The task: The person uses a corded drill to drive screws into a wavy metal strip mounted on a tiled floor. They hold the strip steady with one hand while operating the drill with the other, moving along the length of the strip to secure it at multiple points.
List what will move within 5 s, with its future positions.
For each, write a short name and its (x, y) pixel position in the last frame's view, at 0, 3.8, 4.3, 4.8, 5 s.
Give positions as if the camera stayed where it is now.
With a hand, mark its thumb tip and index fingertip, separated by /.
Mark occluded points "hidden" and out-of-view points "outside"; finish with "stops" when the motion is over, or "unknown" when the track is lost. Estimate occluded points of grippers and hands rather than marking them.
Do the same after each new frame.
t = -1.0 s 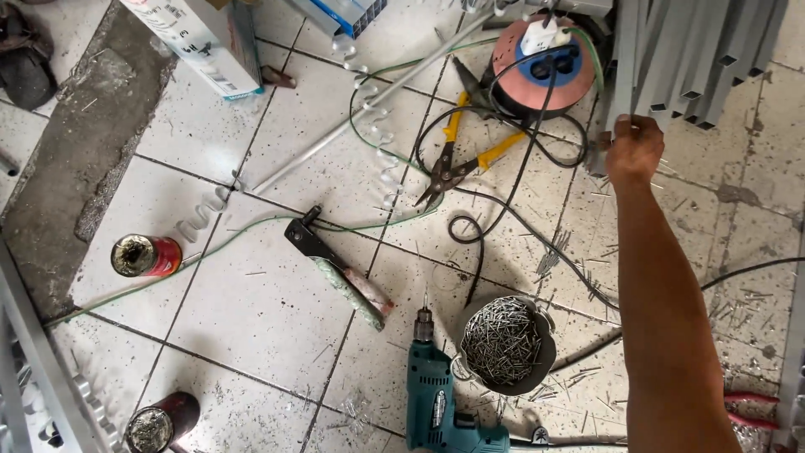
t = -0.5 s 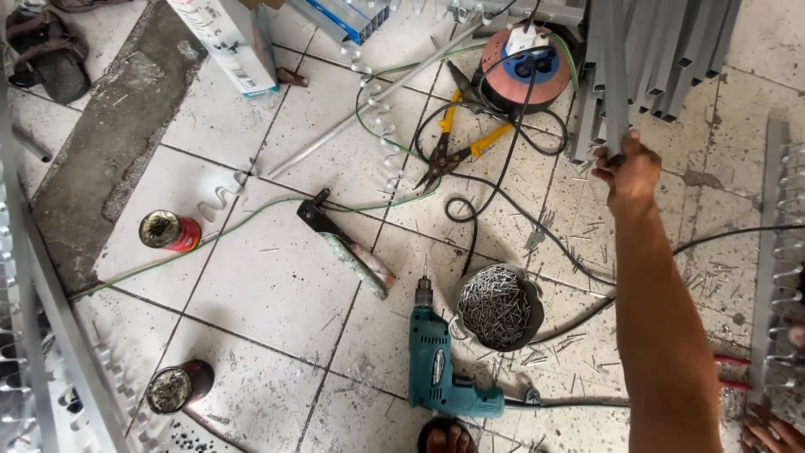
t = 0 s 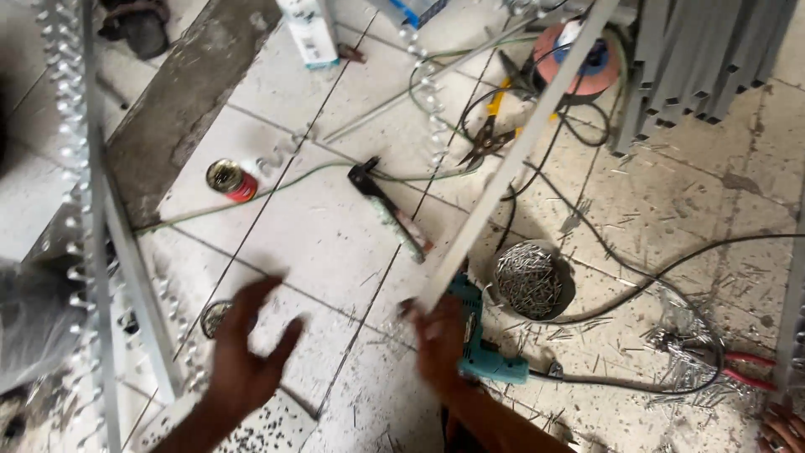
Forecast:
straight aluminum square tube: (518, 151) (227, 411) stops
wavy metal strip: (430, 98) (430, 98) (423, 103) (342, 166) (281, 261)
right hand: (419, 315)/(422, 310) (423, 137)/(435, 123) (408, 160)/(409, 150) (313, 196)/(313, 177) (215, 318)/(214, 287)

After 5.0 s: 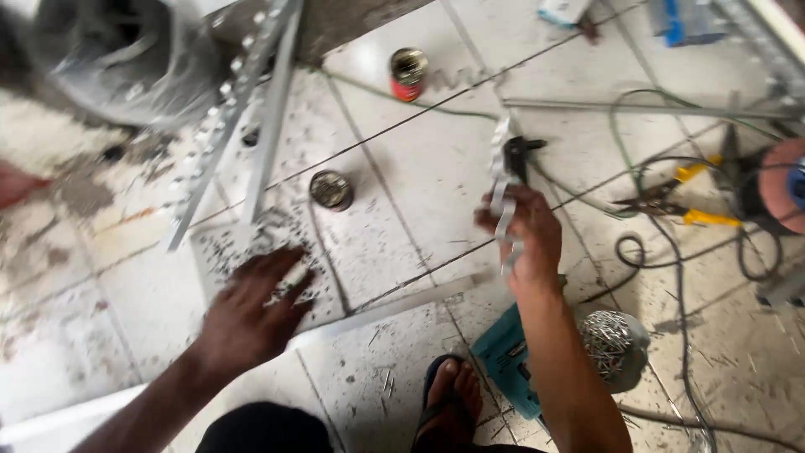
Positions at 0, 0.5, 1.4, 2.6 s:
straight aluminum square tube: (296, 341) (296, 341) (195, 433) outside
wavy metal strip: (502, 189) (370, 356) (61, 425) hidden
left hand: (313, 304)/(313, 273) (337, 369)/(346, 349) (144, 422)/(163, 388) (199, 374)/(194, 361)
right hand: (505, 219)/(509, 191) (351, 368)/(348, 361) (363, 382)/(357, 352) (323, 404)/(317, 385)

